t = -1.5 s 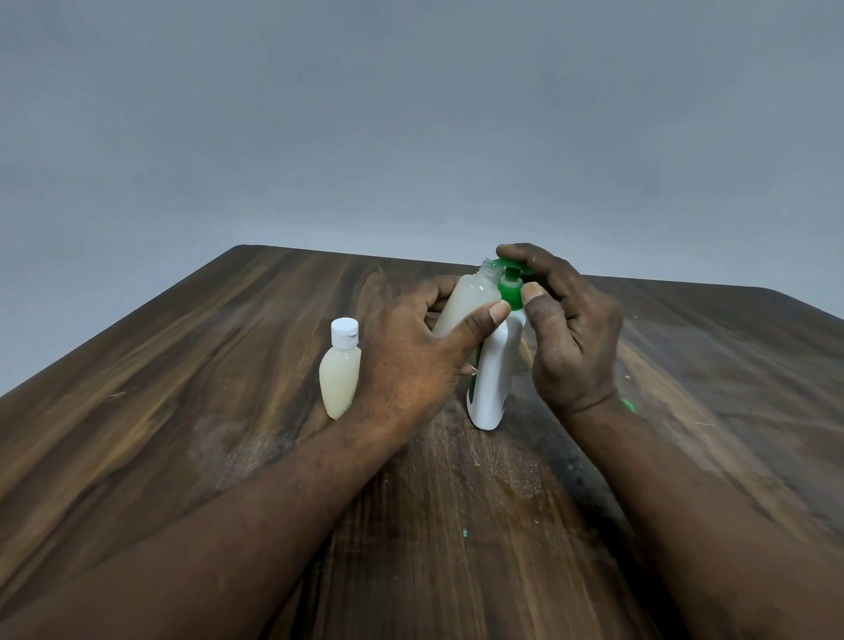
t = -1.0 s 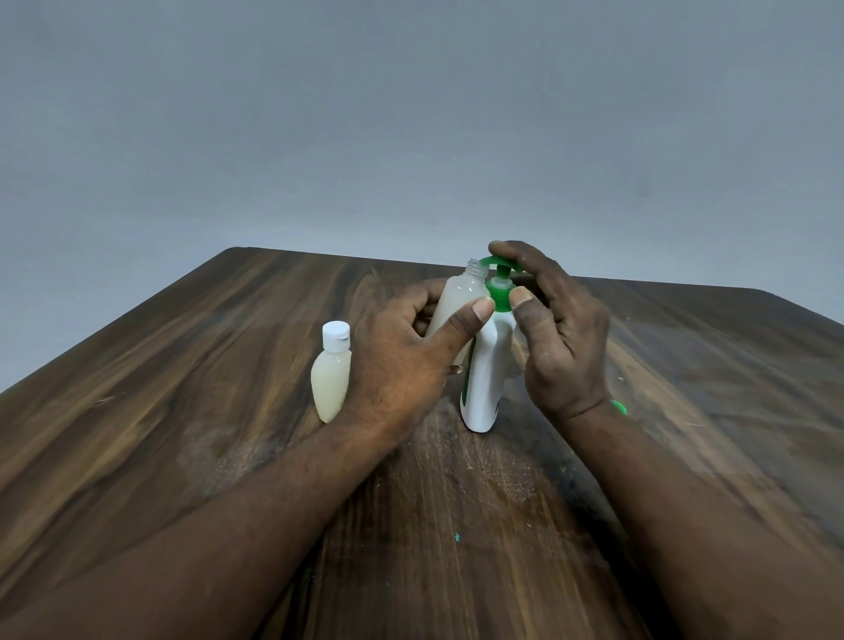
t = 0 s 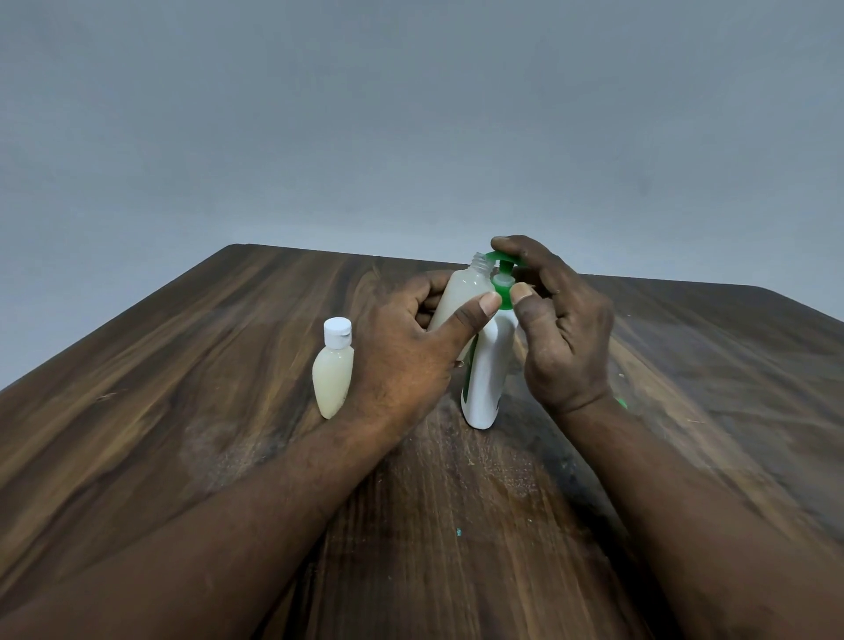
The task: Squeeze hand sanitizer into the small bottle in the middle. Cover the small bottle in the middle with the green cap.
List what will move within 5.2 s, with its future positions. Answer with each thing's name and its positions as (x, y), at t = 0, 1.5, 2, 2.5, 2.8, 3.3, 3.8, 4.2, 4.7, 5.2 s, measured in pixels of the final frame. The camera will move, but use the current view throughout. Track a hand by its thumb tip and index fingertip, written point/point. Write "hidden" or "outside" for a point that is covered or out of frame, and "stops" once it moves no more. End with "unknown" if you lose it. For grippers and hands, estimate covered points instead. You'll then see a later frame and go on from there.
small translucent bottle: (463, 302) (469, 322) (469, 343) (491, 426) (472, 412) (478, 426) stops
green bottle cap: (621, 402) hidden hidden (569, 404) (543, 390) (534, 389) (489, 381) (481, 386) (485, 384) (487, 389)
left hand: (486, 294)/(468, 283) (503, 314)/(458, 299) (501, 339)/(460, 318) (530, 436)/(487, 392) (504, 416)/(467, 377) (512, 429)/(472, 386) (513, 431)/(465, 392) (509, 427)/(456, 395) (514, 429)/(456, 394) (518, 437)/(459, 397)
right hand: (530, 286)/(511, 247) (589, 267)/(564, 246) (574, 383)/(587, 371) (552, 404)/(560, 383) (530, 396)/(536, 364) (522, 401)/(527, 361) (488, 384)/(492, 361) (485, 385)/(487, 360) (474, 391)/(494, 365) (489, 387)/(497, 374)

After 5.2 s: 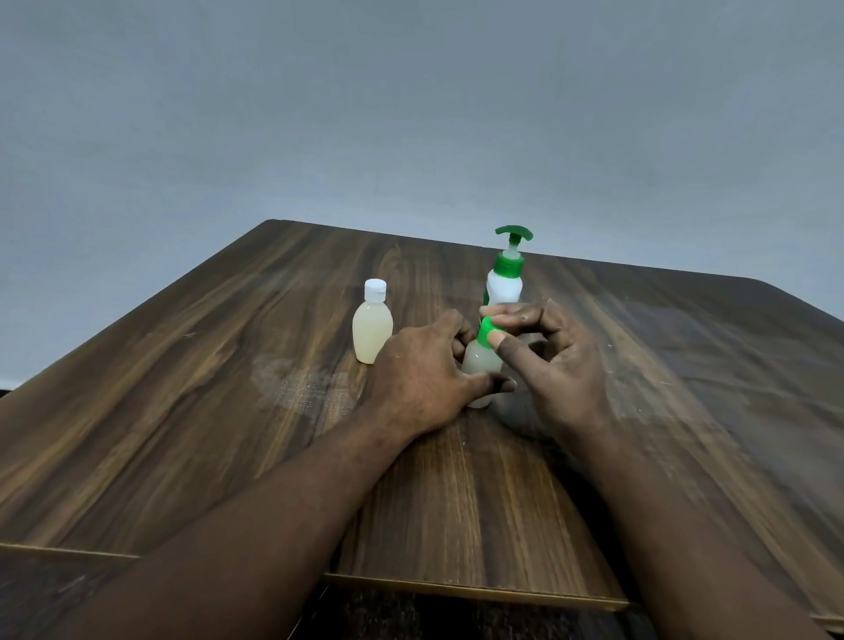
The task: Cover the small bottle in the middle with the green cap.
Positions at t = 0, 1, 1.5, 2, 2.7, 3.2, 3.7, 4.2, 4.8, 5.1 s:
small translucent bottle: (481, 364) (482, 367) (482, 367) (483, 367) (483, 366) (451, 346) (442, 339) stops
green bottle cap: (491, 331) (490, 330) (490, 333) (493, 333) (492, 334) (456, 315) (444, 307) stops
left hand: (513, 376)/(468, 345) (515, 373)/(473, 357) (518, 377)/(471, 361) (508, 374)/(474, 353) (510, 368)/(477, 353) (480, 340)/(444, 335) (450, 338)/(429, 305) (454, 339)/(435, 300) stops
right hand: (492, 334)/(500, 324) (484, 336)/(499, 325) (490, 339)/(494, 325) (484, 336)/(495, 321) (487, 342)/(493, 327) (491, 338)/(496, 336) (480, 351)/(485, 354) stops

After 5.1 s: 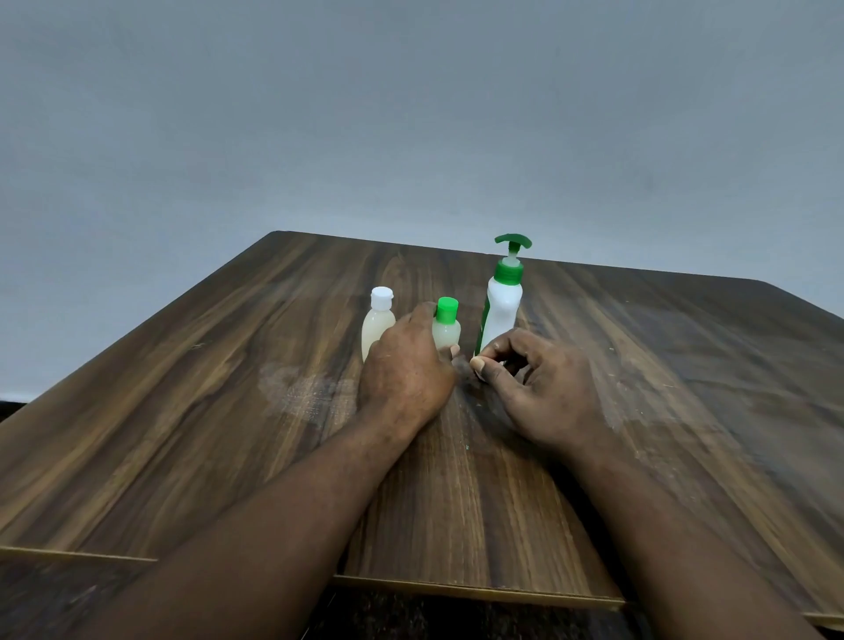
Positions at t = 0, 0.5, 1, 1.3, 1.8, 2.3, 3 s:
left hand: (453, 339)/(436, 304) (453, 339)/(432, 310) (457, 341)/(429, 308) (458, 338)/(432, 308) (451, 338)/(430, 307) (448, 339)/(427, 308) (445, 342)/(417, 308)
right hand: (480, 362)/(485, 364) (488, 357)/(495, 361) (481, 336)/(526, 292) (479, 332)/(505, 305) (497, 347)/(506, 315) (500, 346)/(509, 314) (502, 341)/(531, 293)

